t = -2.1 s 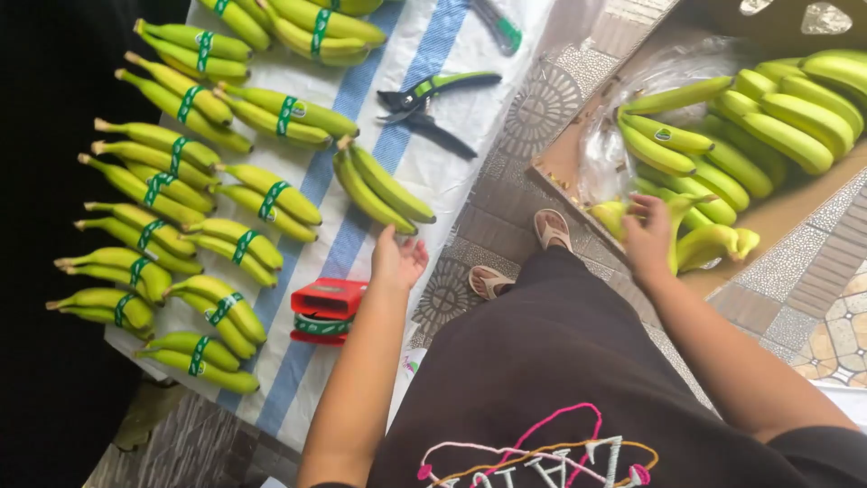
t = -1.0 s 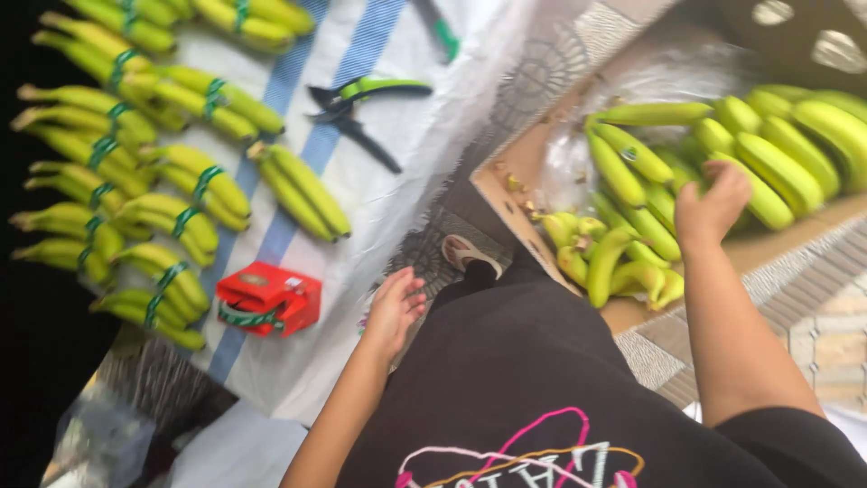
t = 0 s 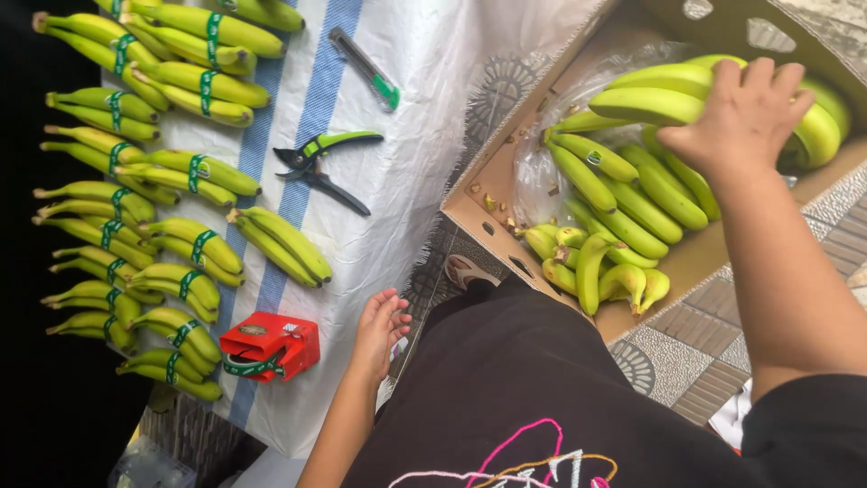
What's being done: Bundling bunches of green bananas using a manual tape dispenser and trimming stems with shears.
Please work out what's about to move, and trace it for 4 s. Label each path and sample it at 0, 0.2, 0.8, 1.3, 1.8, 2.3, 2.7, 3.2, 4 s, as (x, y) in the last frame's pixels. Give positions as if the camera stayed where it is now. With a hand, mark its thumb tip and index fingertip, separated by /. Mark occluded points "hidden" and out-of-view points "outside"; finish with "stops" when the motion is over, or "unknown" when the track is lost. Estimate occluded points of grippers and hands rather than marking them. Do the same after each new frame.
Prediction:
large green banana bunch: (684, 102) (660, 124) (576, 217) (563, 236) (559, 214) (539, 225) (536, 224) (520, 235) (504, 235)
left hand: (395, 300)/(394, 293) (398, 302)/(397, 294) (562, 279)/(561, 194) (528, 295)/(509, 208) (555, 320)/(493, 160) (525, 250)/(500, 170) (527, 254)/(513, 171) (511, 279)/(497, 185) (452, 223)/(470, 201)
right hand: (663, 131)/(725, 82) (667, 151)/(717, 89) (576, 266)/(563, 207) (555, 309)/(575, 197) (526, 269)/(535, 208) (547, 252)/(541, 213) (604, 260)/(579, 227) (587, 276)/(572, 240) (522, 253)/(514, 191)

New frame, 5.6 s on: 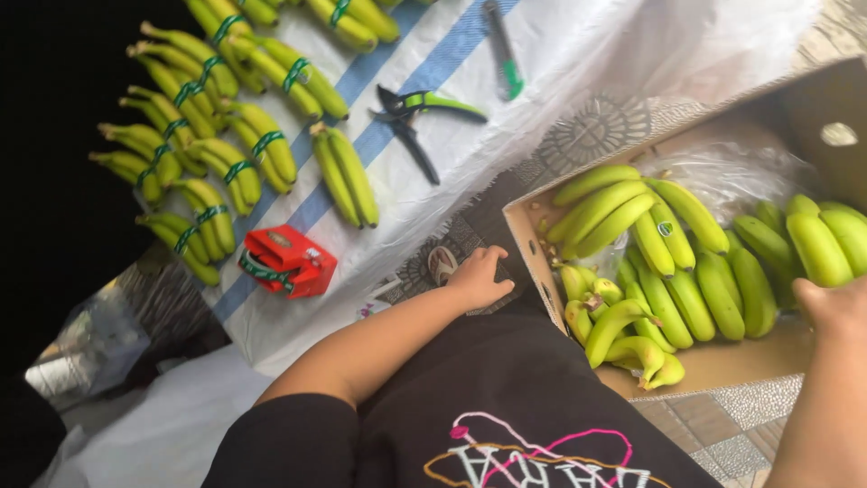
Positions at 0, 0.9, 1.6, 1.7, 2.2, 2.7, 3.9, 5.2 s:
green and black pruning shears: (412, 119) (412, 119) (412, 119) (412, 119) (412, 119) (412, 119) (578, 344) (602, 357)
green banana bunch with sticker: (829, 247) (486, 282) (472, 274) (480, 269) (477, 297) (231, 285) (407, 310) (545, 327)
left hand: (512, 282)/(504, 257) (522, 298)/(538, 206) (508, 288)/(513, 205) (495, 282)/(504, 213) (463, 298)/(481, 239) (370, 276)/(368, 217) (479, 294)/(471, 226) (523, 321)/(541, 258)

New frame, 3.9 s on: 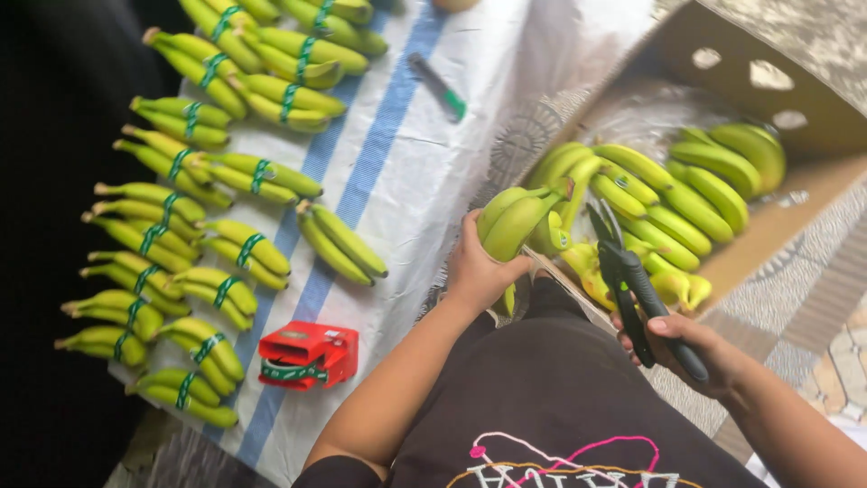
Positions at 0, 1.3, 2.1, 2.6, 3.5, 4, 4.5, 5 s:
green and black pruning shears: (626, 278) (649, 287) (664, 299) (667, 293) (644, 283) (647, 277) (669, 261) (674, 254)
green banana bunch with sticker: (519, 228) (575, 252) (583, 256) (570, 242) (575, 243) (576, 254) (562, 253) (558, 227)
left hand: (528, 262)/(487, 217) (565, 291)/(551, 229) (564, 291)/(560, 230) (561, 271)/(542, 225) (568, 281)/(546, 225) (565, 291)/(554, 232) (551, 260)/(537, 239) (563, 250)/(528, 214)
right hand: (652, 327)/(615, 317) (659, 330)/(660, 326) (682, 328)/(646, 321) (685, 346)/(667, 325) (651, 326)/(634, 310) (649, 312)/(652, 309) (654, 290)/(659, 290) (737, 285)/(646, 298)

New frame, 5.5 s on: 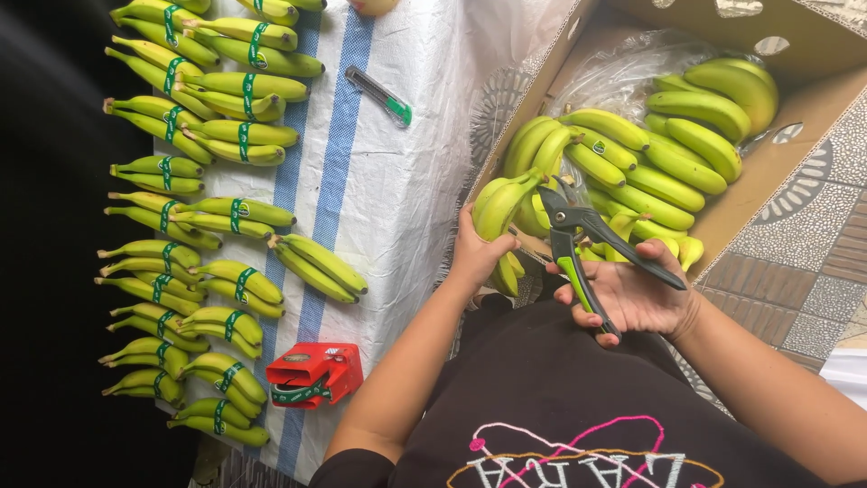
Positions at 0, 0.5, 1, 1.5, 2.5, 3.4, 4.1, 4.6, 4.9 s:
green and black pruning shears: (577, 236) (577, 234) (589, 244) (673, 248) (684, 165) stops
green banana bunch with sticker: (508, 214) (506, 213) (510, 221) (499, 226) (510, 236) (654, 228) (574, 190) stops
pair of loose green bananas: hidden hidden hidden hidden hidden (394, 245) (466, 246) (476, 259) (435, 242)
left hand: (520, 247)/(486, 209) (509, 252)/(481, 206) (508, 263)/(485, 210) (491, 241)/(468, 206) (498, 248)/(494, 226) (368, 241)/(421, 222) (449, 242)/(475, 231) (450, 254)/(484, 243) (458, 268)/(409, 242)
right hand: (650, 246)/(557, 275) (655, 244)/(562, 272) (623, 275)/(572, 279) (693, 278)/(684, 271) (525, 262)/(540, 216) (612, 234)/(633, 192) (566, 199)/(588, 174) (641, 178)/(704, 159) (501, 268)/(472, 226)

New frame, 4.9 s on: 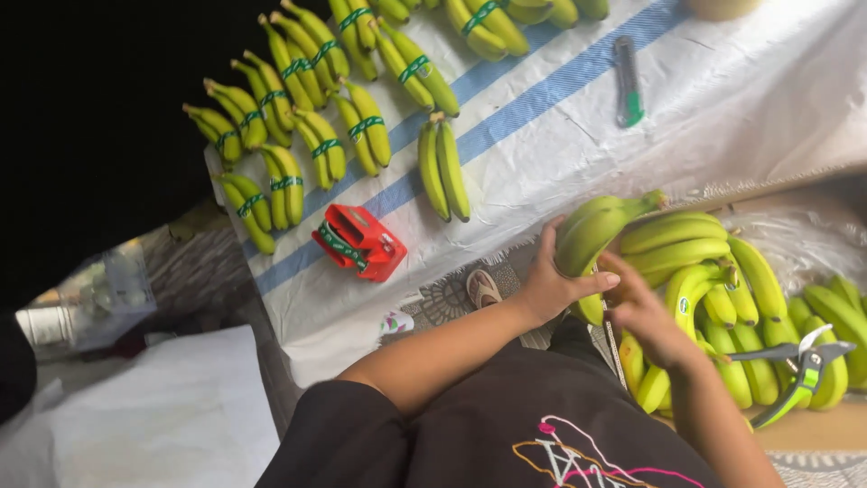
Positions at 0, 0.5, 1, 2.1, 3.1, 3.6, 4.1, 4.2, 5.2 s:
green and black pruning shears: (802, 366) (802, 366) (802, 366) (802, 366) (802, 366) (800, 365) (732, 343) (709, 319) (711, 315)
green banana bunch with sticker: (688, 301) (688, 301) hidden (688, 285) (645, 267) (655, 268) (699, 247) (704, 251) (687, 271)
pair of loose green bananas: (593, 240) (491, 215) (520, 99) (547, 108) stops
left hand: (613, 278)/(570, 220) (481, 230)/(466, 200) (427, 250)/(422, 240) (495, 267)/(491, 255) (661, 281)/(639, 246) (645, 239)/(660, 272) (691, 301)/(671, 215) (697, 305)/(679, 217) (676, 326)/(666, 237)
right hand: (620, 306)/(610, 253) (468, 286)/(494, 246) (496, 146)/(541, 119) (645, 314)/(693, 299) (713, 315)/(726, 298) (720, 337)/(815, 401) (698, 360)/(730, 338) (664, 354)/(705, 326) (646, 351)/(715, 335)

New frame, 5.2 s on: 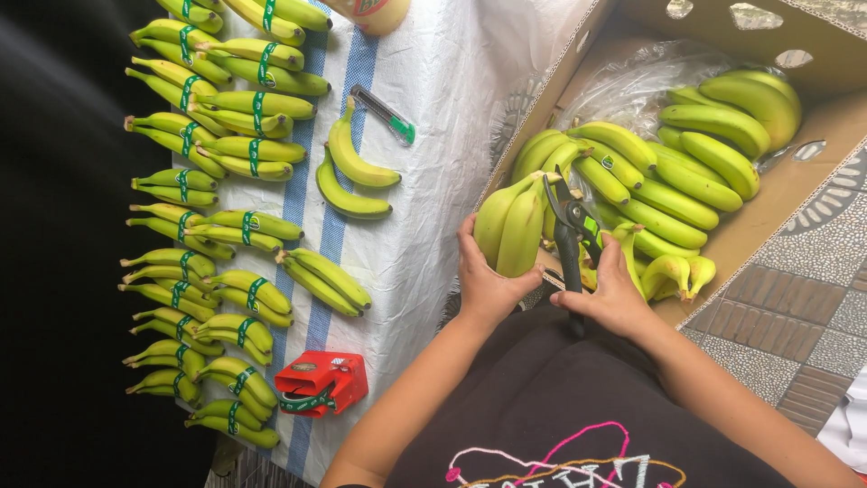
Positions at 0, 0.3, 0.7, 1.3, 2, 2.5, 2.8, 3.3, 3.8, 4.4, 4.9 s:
green and black pruning shears: (570, 230) (594, 227) (615, 218) (644, 234) (705, 186) (705, 164) stops
large green banana bunch: (546, 157) (546, 157) (546, 157) (546, 157) (546, 157) (546, 157) (546, 157) (550, 202) (516, 237) (534, 239) (535, 244)
green banana bunch with sticker: (512, 225) (531, 236) (506, 243) (340, 236) (322, 218) stops
left hand: (541, 272)/(477, 215) (548, 284)/(498, 217) (489, 249)/(526, 222) (339, 237)/(343, 231) (365, 236)/(322, 223) (402, 304)/(376, 284) (420, 335)/(397, 316) (461, 314)/(426, 284) (475, 221)/(484, 200) (497, 231)/(484, 200) (527, 278)/(490, 201)
right hand: (552, 298)/(597, 235) (585, 284)/(591, 257) (589, 271)/(587, 244) (624, 276)/(634, 256) (667, 216)/(724, 210) (631, 167)/(649, 151) (527, 177)/(557, 175) (542, 241)/(569, 196) (535, 278)/(532, 211) (525, 258)/(537, 214) (527, 269)/(528, 214)

